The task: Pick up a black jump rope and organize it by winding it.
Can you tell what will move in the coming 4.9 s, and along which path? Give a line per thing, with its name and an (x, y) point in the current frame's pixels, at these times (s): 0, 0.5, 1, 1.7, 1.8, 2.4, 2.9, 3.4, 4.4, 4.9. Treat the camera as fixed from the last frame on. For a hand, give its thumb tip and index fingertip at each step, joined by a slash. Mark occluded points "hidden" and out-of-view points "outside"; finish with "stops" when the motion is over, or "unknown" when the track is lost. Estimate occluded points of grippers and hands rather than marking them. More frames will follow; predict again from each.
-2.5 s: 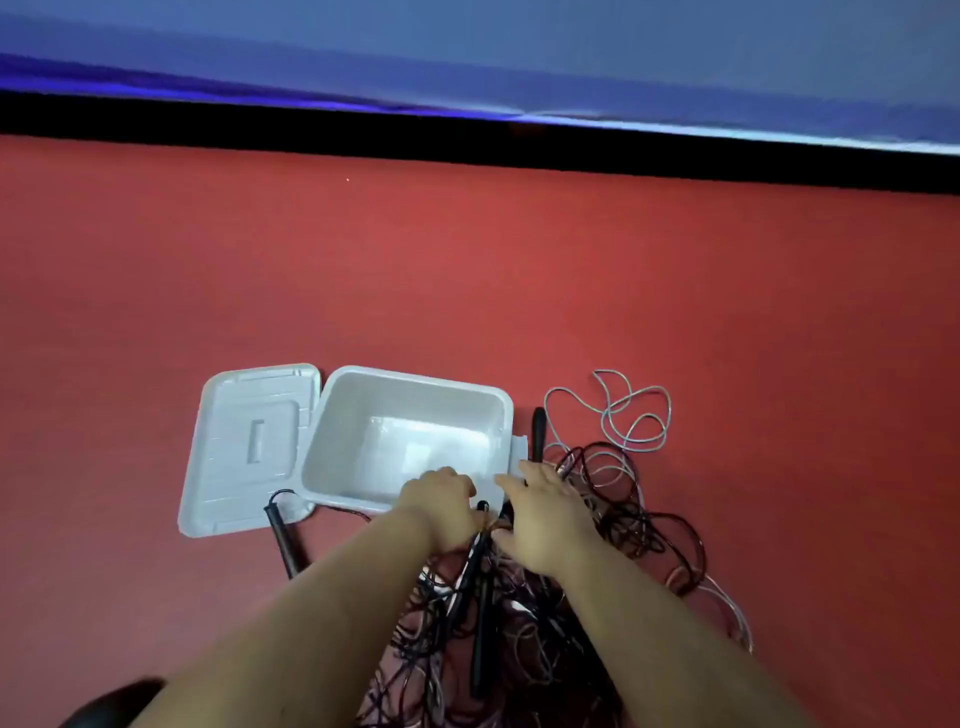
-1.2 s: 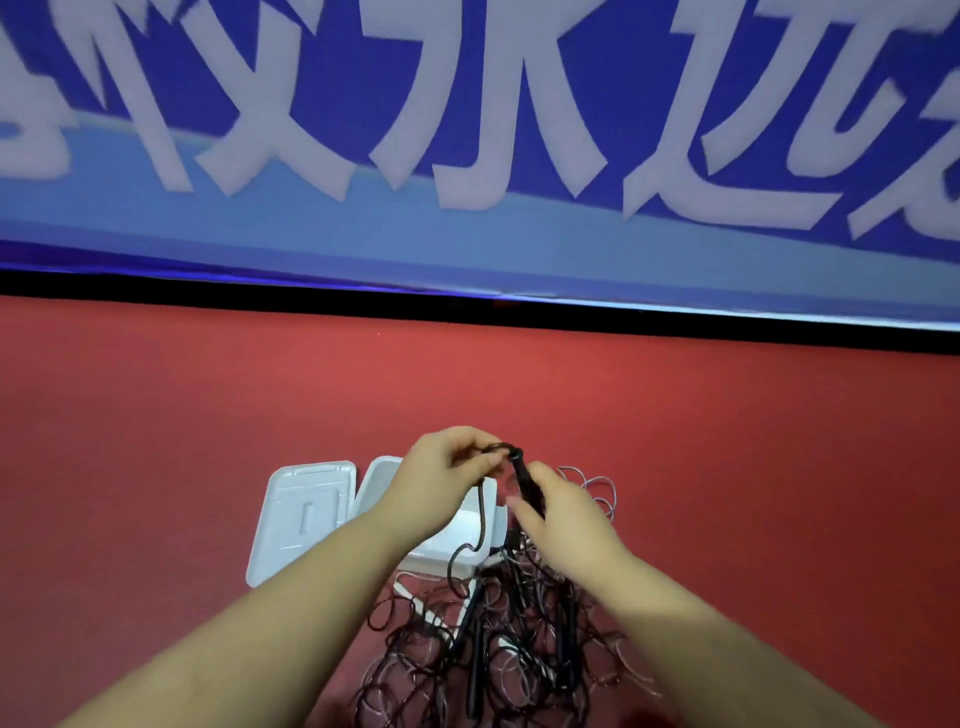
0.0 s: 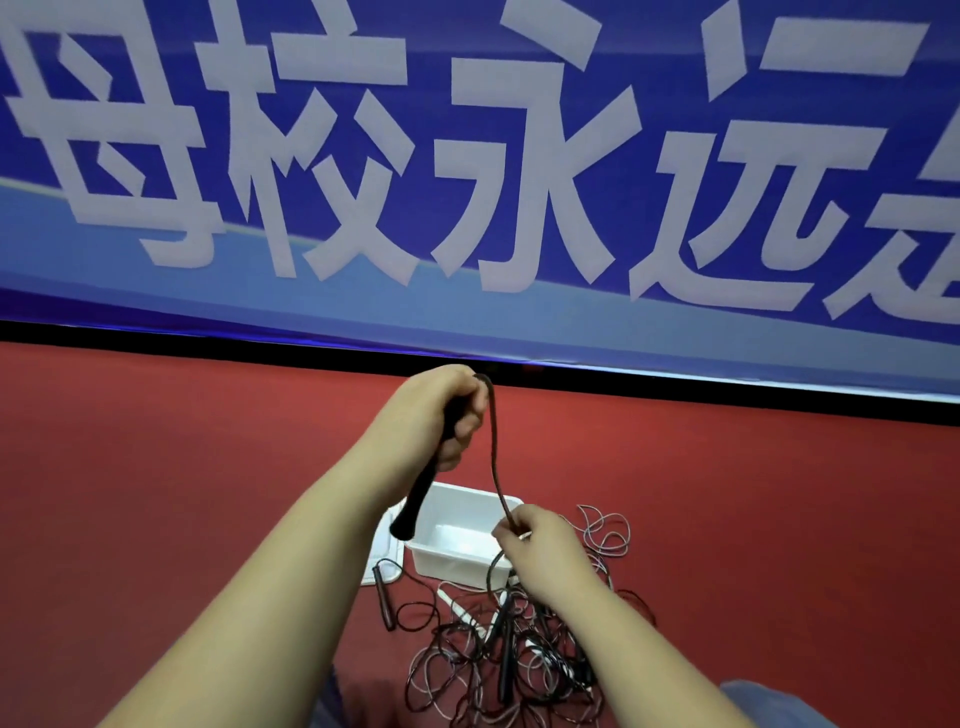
black jump rope with thick handles: (447, 447) (451, 558) (447, 569) (472, 612) (477, 607) (479, 542) (486, 549) (492, 541) (486, 530) (496, 564)
left hand: (467, 386)/(474, 407) (473, 474)/(497, 525) (461, 507)/(485, 502) (504, 552)/(519, 579) (503, 569)/(513, 586) (491, 458)/(509, 463) (515, 518)/(515, 529) (495, 480)/(508, 479) (479, 469)/(492, 470) (514, 520)/(511, 531)
right hand: (496, 527)/(495, 538) (508, 458)/(501, 471) (531, 466)/(519, 473) (557, 512)/(545, 515) (570, 491)/(558, 493) (523, 559)/(520, 569) (546, 476)/(536, 485) (510, 539)/(508, 535) (505, 551)/(503, 557) (546, 483)/(538, 481)

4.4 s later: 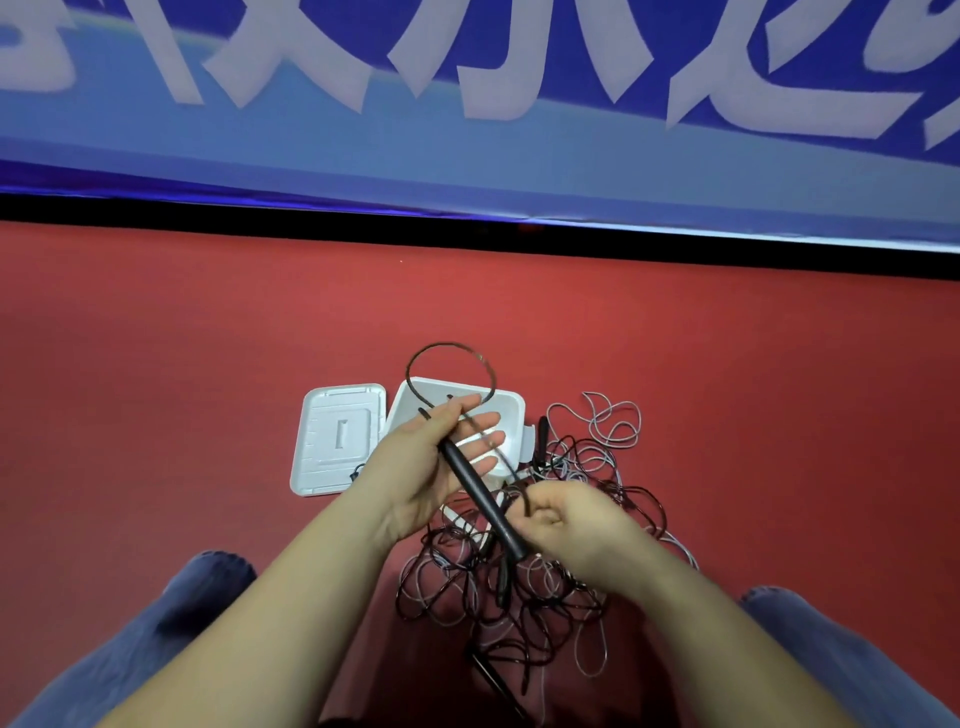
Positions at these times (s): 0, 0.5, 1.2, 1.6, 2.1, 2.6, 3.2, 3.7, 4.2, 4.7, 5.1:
black jump rope with thick handles: (477, 483) (493, 526) (495, 524) (488, 520) (504, 531) (498, 507) (490, 524) (499, 523) (494, 504) (496, 480) (505, 520)
left hand: (464, 399)/(485, 400) (519, 472)/(515, 489) (526, 499)/(542, 503) (495, 452)/(515, 454) (536, 497)/(550, 502) (488, 425)/(511, 426) (502, 454)/(517, 458) (530, 484)/(540, 484) (489, 428)/(500, 433) (474, 403)/(498, 400) (533, 494)/(537, 504)
right hand: (507, 520)/(505, 535) (572, 421)/(557, 413) (569, 435)/(555, 438) (545, 510)/(533, 495) (570, 435)/(564, 439) (541, 498)/(536, 491) (532, 516)/(526, 481) (558, 442)/(556, 448) (532, 525)/(524, 523) (520, 496)/(523, 505) (567, 437)/(566, 444)

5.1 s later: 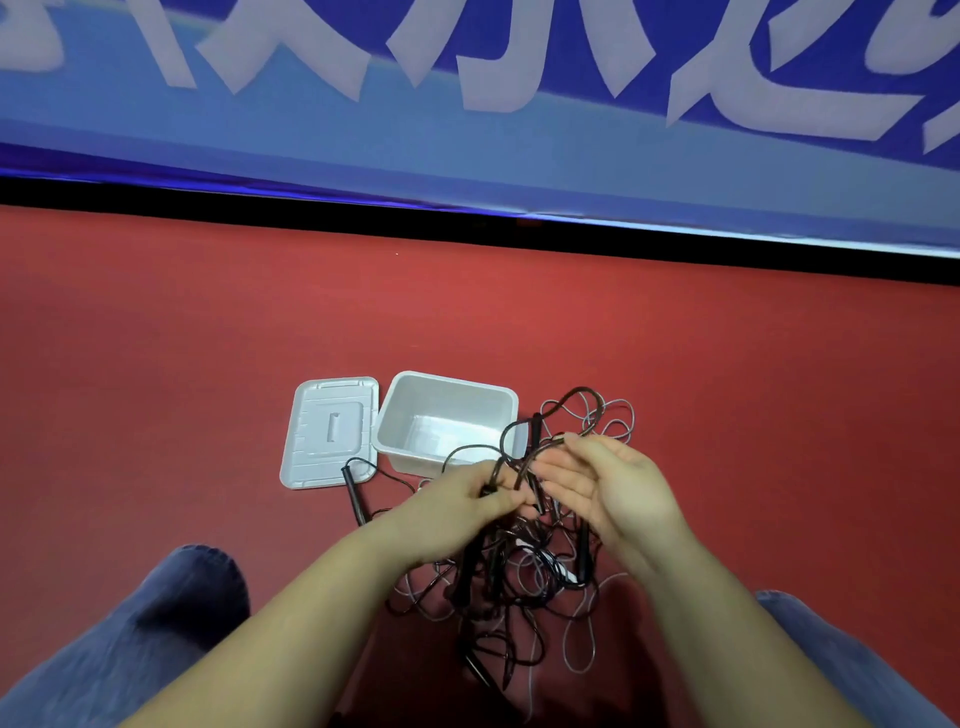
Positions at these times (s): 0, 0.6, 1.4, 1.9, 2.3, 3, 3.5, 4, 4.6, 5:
black jump rope with thick handles: (495, 518) (488, 498) (480, 487) (472, 480) (508, 541) (473, 491) (509, 542) (477, 502) (501, 543) (502, 551)
left hand: (524, 491)/(528, 502) (489, 429)/(497, 424) (467, 409)/(487, 399) (446, 406)/(467, 395) (532, 507)/(560, 511) (445, 410)/(465, 406) (535, 499)/(557, 504) (465, 424)/(479, 426) (532, 501)/(546, 497) (549, 493)/(561, 507)
right hand: (559, 435)/(558, 442) (494, 500)/(492, 508) (511, 480)/(503, 455) (519, 492)/(525, 486) (577, 431)/(584, 436) (506, 513)/(510, 517) (581, 433)/(588, 444) (512, 517)/(526, 535) (556, 452)/(546, 454) (561, 424)/(539, 435)

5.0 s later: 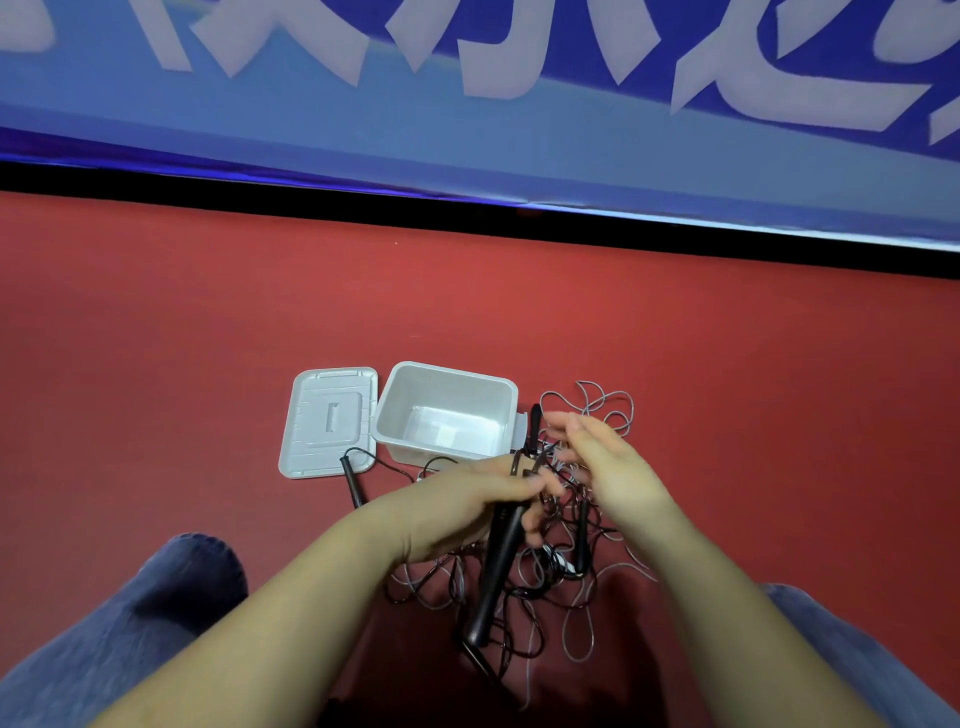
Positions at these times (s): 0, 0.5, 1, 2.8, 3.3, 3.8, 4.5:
black jump rope with thick handles: (502, 540) (494, 523) (536, 472) (525, 476) (559, 438) (528, 441) (538, 534)
left hand: (551, 483)/(562, 497) (540, 505)/(554, 507) (546, 506)/(555, 521) (530, 479)/(564, 516) (530, 433)/(511, 430) (478, 398)/(501, 401) (499, 459)/(538, 467)
right hand: (562, 414)/(540, 425) (573, 395)/(579, 455) (631, 383)/(627, 437) (539, 414)/(523, 439) (599, 396)/(579, 413) (481, 466)/(488, 519) (502, 480)/(519, 528)

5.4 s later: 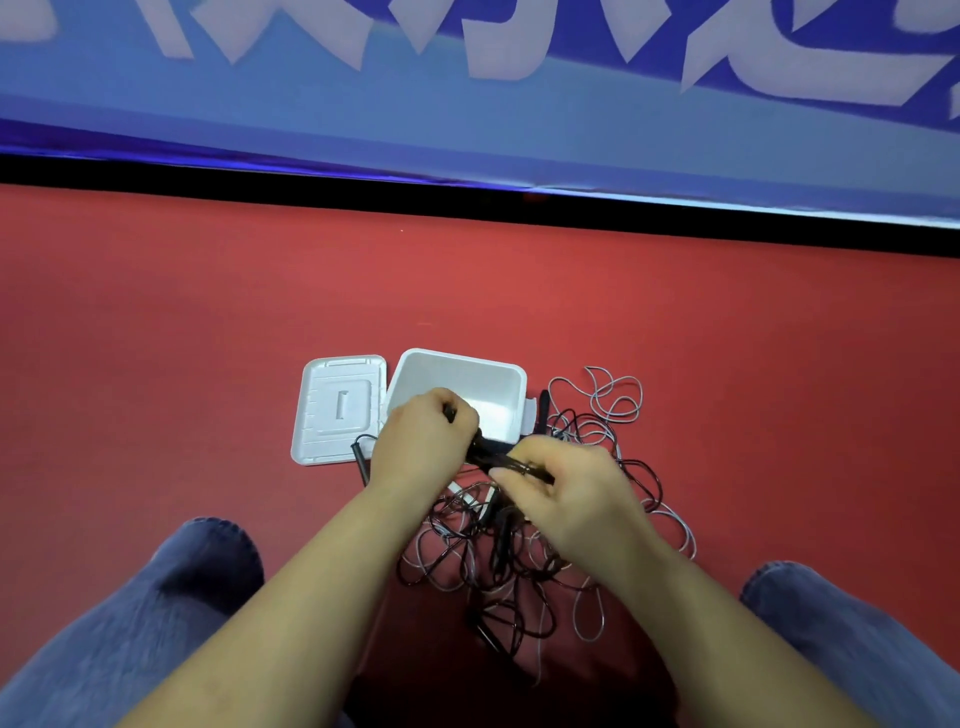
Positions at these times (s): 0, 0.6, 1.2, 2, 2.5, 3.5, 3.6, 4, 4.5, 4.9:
black jump rope with thick handles: (502, 456) (551, 470) (485, 439) (538, 448) (504, 434) (526, 502) (533, 474) (510, 425) (494, 454) (513, 477)
left hand: (462, 406)/(471, 422) (510, 418)/(545, 429) (442, 388)/(461, 403) (506, 405)/(518, 422) (452, 393)/(476, 395) (501, 432)/(519, 444) (502, 418)/(518, 432) (466, 403)/(479, 405) (455, 395)/(471, 401) (483, 416)/(502, 430)
right hand: (491, 470)/(511, 484) (522, 466)/(519, 494) (471, 484)/(467, 518) (526, 467)/(517, 481) (487, 471)/(459, 490) (523, 462)/(544, 511) (524, 462)/(525, 497) (514, 450)/(477, 475) (506, 471)/(511, 478) (523, 471)/(545, 516)

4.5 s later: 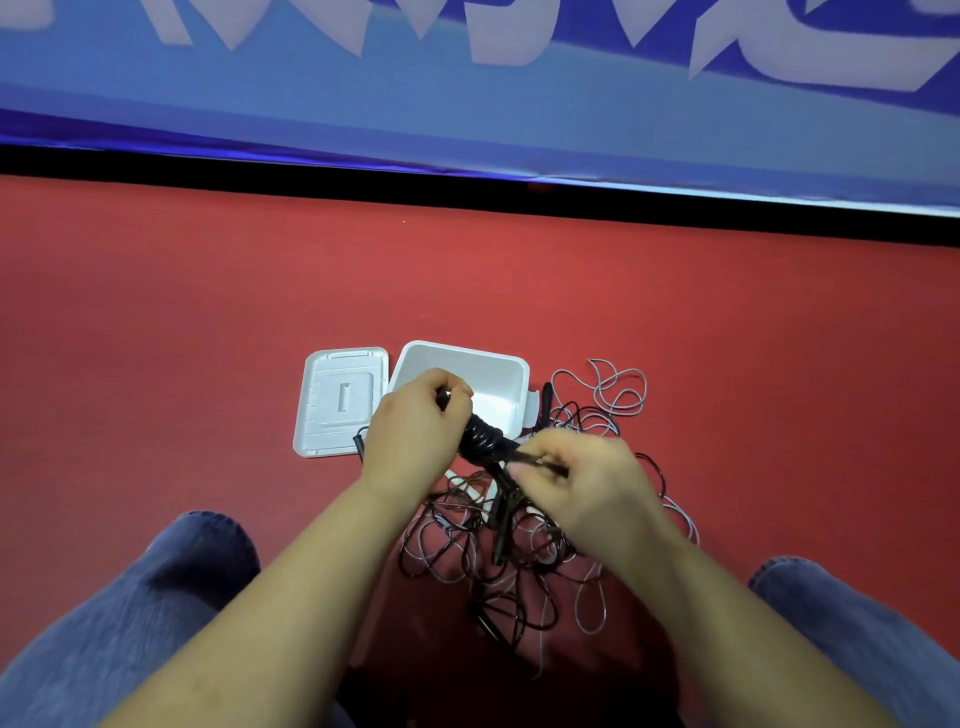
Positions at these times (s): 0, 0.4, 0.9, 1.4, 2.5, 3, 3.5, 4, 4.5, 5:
black jump rope with thick handles: (495, 447) (514, 471) (528, 422) (531, 426) (522, 416) (478, 403) (538, 499) (551, 510) (542, 424) (513, 399)
left hand: (456, 388)/(472, 394) (484, 410)/(504, 424) (500, 388)/(481, 423) (475, 384)/(498, 382) (532, 465)/(536, 456) (500, 452)/(494, 431) (495, 540)/(490, 538) (500, 516)/(506, 511) (555, 480)/(528, 440) (533, 436)/(508, 432)
right hand: (507, 465)/(512, 473) (524, 465)/(546, 511) (537, 452)/(529, 467) (540, 402)/(504, 460) unknown

